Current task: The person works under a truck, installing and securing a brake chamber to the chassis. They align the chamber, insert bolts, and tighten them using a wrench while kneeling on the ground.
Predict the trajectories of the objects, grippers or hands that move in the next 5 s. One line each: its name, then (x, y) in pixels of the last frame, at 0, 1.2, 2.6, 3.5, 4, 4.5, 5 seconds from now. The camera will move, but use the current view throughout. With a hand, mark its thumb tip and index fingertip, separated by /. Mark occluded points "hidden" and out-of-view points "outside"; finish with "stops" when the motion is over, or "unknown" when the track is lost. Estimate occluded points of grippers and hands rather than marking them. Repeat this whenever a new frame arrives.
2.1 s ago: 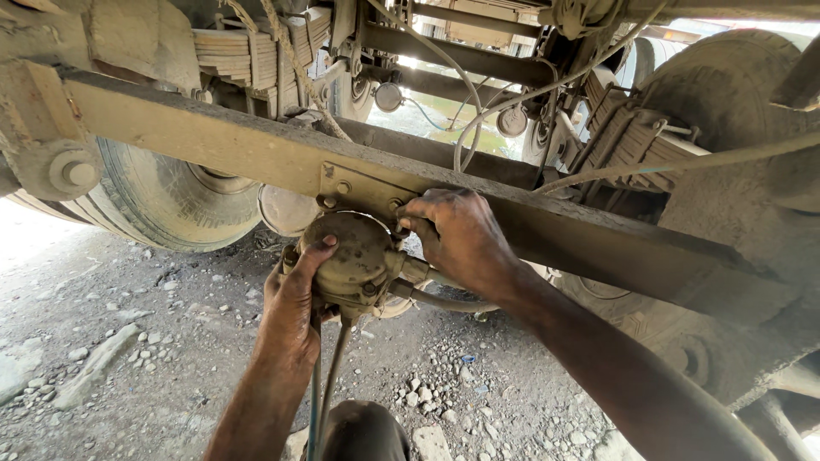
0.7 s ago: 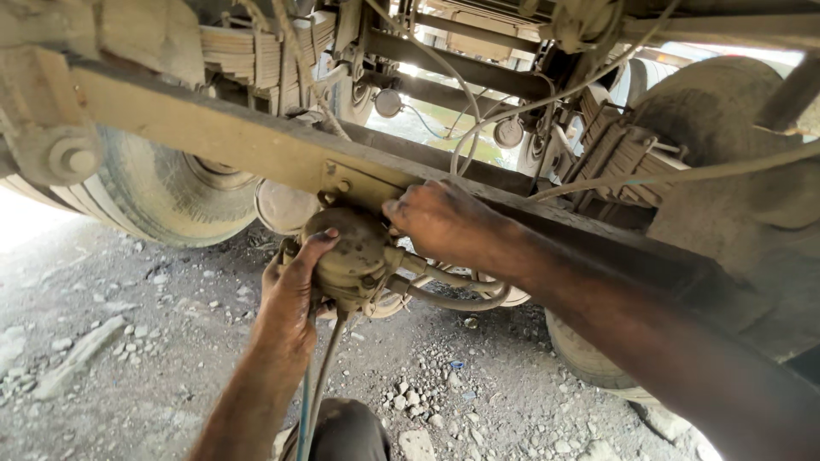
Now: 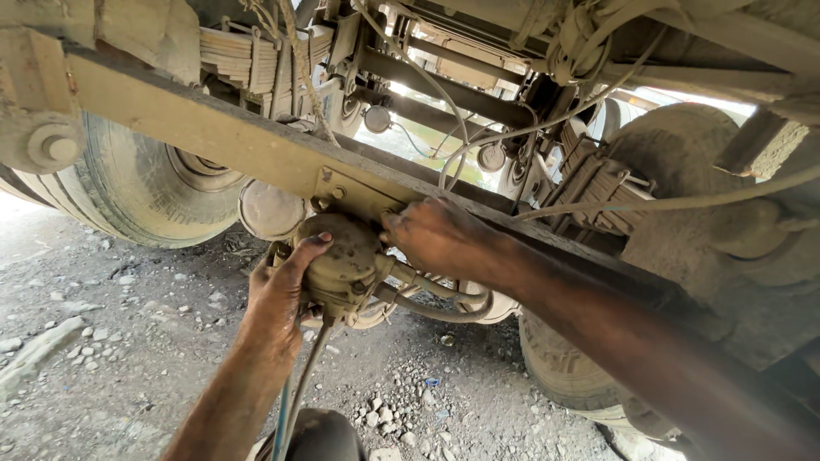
right hand: (390, 227)/(405, 227) (383, 229)/(397, 223) (374, 232)/(397, 227) (374, 227)/(394, 230) (385, 303)/(358, 325) (364, 256)/(327, 256) (358, 255)/(332, 261)

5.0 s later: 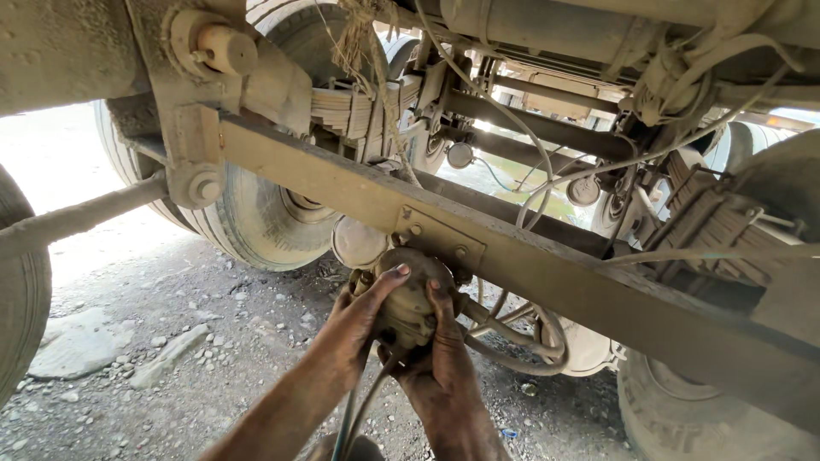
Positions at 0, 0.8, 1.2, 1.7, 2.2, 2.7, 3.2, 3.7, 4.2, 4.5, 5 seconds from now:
small dark mounting bolt: (400, 238) (400, 238) (392, 217) (389, 223) (387, 221) (383, 221) (377, 214) stops
left hand: (403, 279)/(394, 281) (358, 264)/(348, 229) (411, 238)/(391, 224) (402, 233)/(399, 216) (399, 240)/(386, 226) (396, 239)/(382, 225) (392, 235)/(381, 218) (391, 239)/(381, 219) (390, 238)/(387, 217) (388, 238)/(376, 223) (395, 238)/(384, 216)

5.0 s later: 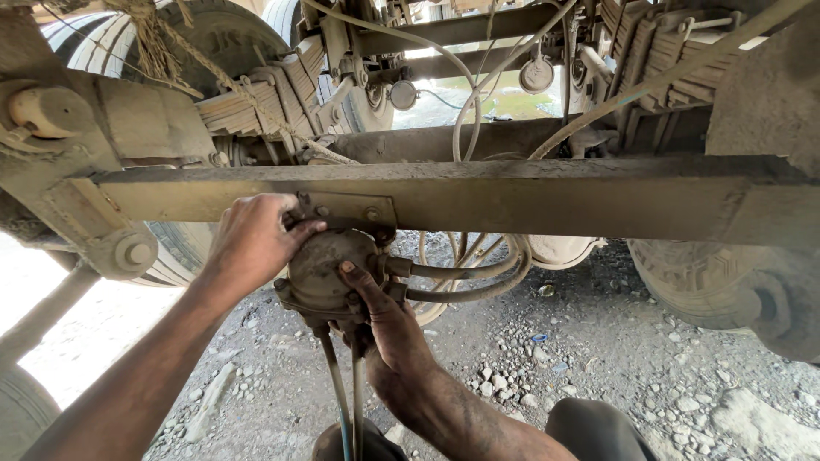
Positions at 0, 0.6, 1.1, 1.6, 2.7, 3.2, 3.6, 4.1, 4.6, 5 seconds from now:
round metal brake chamber with hoses: (333, 273) (331, 273) (331, 273) (334, 273) (336, 280) (348, 279) (312, 162) (620, 91) stops
silver double-ended ring wrench: hidden hidden hidden hidden hidden hidden hidden (337, 272) (329, 285) (202, 378)
left hand: (320, 231)/(302, 214) (319, 226)/(311, 213) (312, 228)/(309, 213) (317, 230)/(313, 217) (384, 234)/(371, 218) (373, 192)/(355, 192) (124, 221)/(131, 225) (298, 280)/(305, 263) (311, 320)/(311, 322) (192, 427)/(199, 433)
right hand: (349, 269)/(344, 272) (349, 275)/(346, 278) (346, 277)/(345, 276) (350, 275)/(347, 273) (350, 276)/(343, 276) (364, 271)/(359, 264) (365, 194)/(342, 145) (503, 253)/(505, 264) (423, 361)/(426, 384) (419, 350)/(425, 373)

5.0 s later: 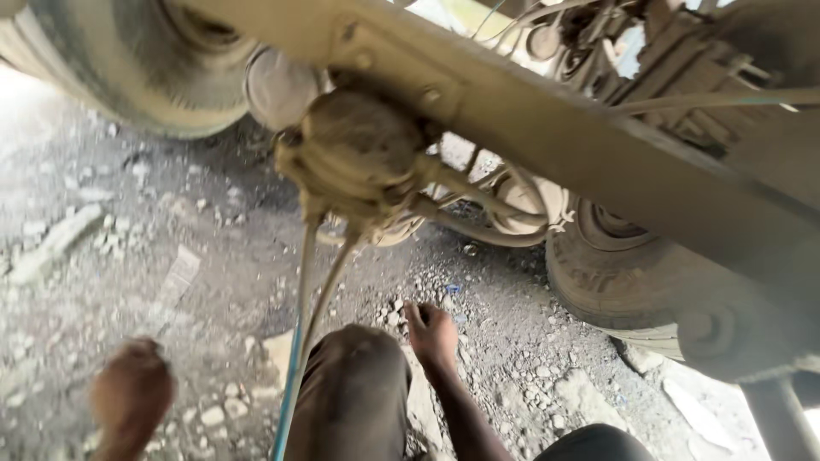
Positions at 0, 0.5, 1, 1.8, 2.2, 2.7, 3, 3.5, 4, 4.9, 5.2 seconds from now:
round metal brake chamber with hoses: (356, 151) (356, 151) (356, 151) (345, 224) (342, 229) (323, 227) (316, 224) (333, 228) (336, 226) (340, 228) (346, 223)
silver double-ended ring wrench: (167, 301) (443, 264) (474, 206) (478, 191) (481, 190) (369, 251) (385, 246) (469, 192) (387, 247) (374, 249) (438, 233)
left hand: (151, 349)/(157, 356) (356, 312)/(349, 313) (368, 195)/(376, 195) (375, 185)/(386, 176) (367, 188)/(393, 172) (364, 190)/(390, 177) (358, 186)/(385, 169) (357, 197)/(383, 174) (359, 189)/(390, 166) stops
right hand: (401, 303)/(403, 326) (516, 262)/(477, 231) (538, 209)/(518, 195) (540, 184)/(522, 175) (539, 188)/(529, 171) (323, 321)/(334, 298) (361, 294)/(368, 285) (547, 195)/(521, 183) (361, 307)/(368, 301) (327, 314)/(341, 294) (447, 261)/(434, 270)

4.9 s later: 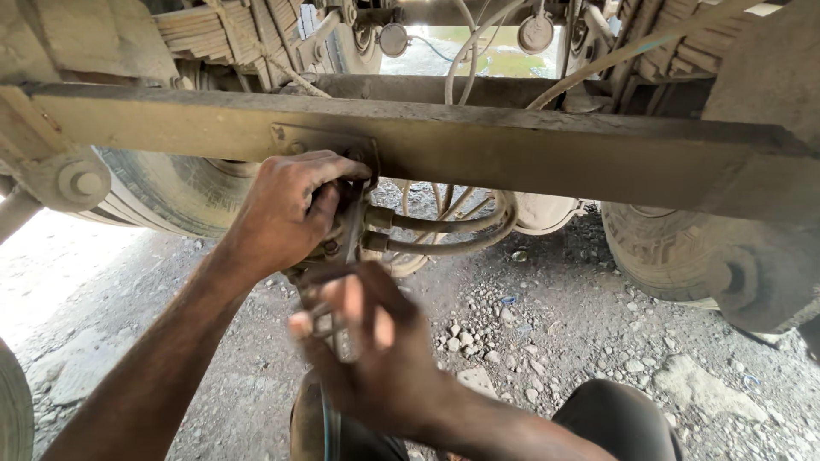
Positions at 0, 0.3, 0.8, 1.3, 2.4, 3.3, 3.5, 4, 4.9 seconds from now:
silver double-ended ring wrench: (348, 251) (412, 227) (411, 228) (438, 199) (429, 215) (349, 249) (389, 236) (440, 182) (444, 179)
right hand: (305, 321)/(317, 299) (421, 255)/(410, 266) (411, 240)/(410, 229) (483, 213)/(461, 201) (462, 222)/(431, 220) (337, 297)/(341, 285) (400, 270)/(397, 277) (503, 169)/(482, 166) (502, 166)/(480, 160)

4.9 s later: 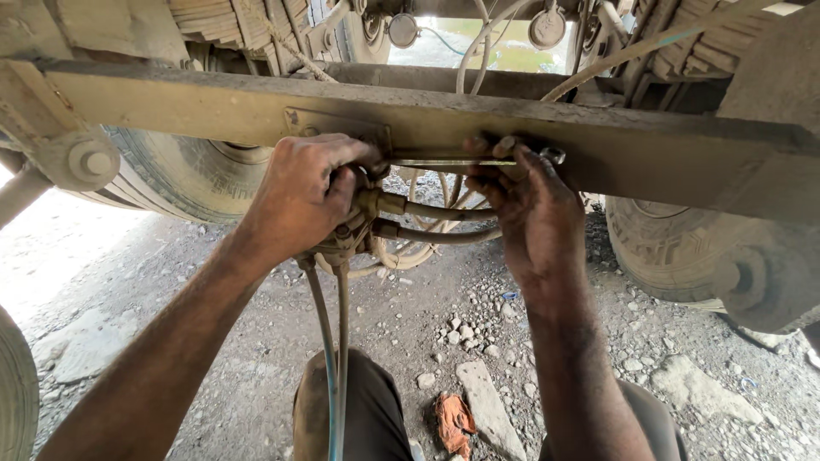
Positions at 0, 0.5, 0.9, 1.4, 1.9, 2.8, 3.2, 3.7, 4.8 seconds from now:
silver double-ended ring wrench: (464, 161) (412, 219) (456, 179) (356, 231) (461, 162) (453, 178) (444, 189) (379, 224) (439, 195)
right hand: (525, 150)/(502, 142) (406, 222)/(395, 228) (501, 187)/(486, 188) (332, 285)/(342, 284) (525, 152)/(501, 153) (501, 169)/(460, 180) (468, 197)/(443, 209) (377, 257)/(380, 254) (468, 194)/(440, 214)

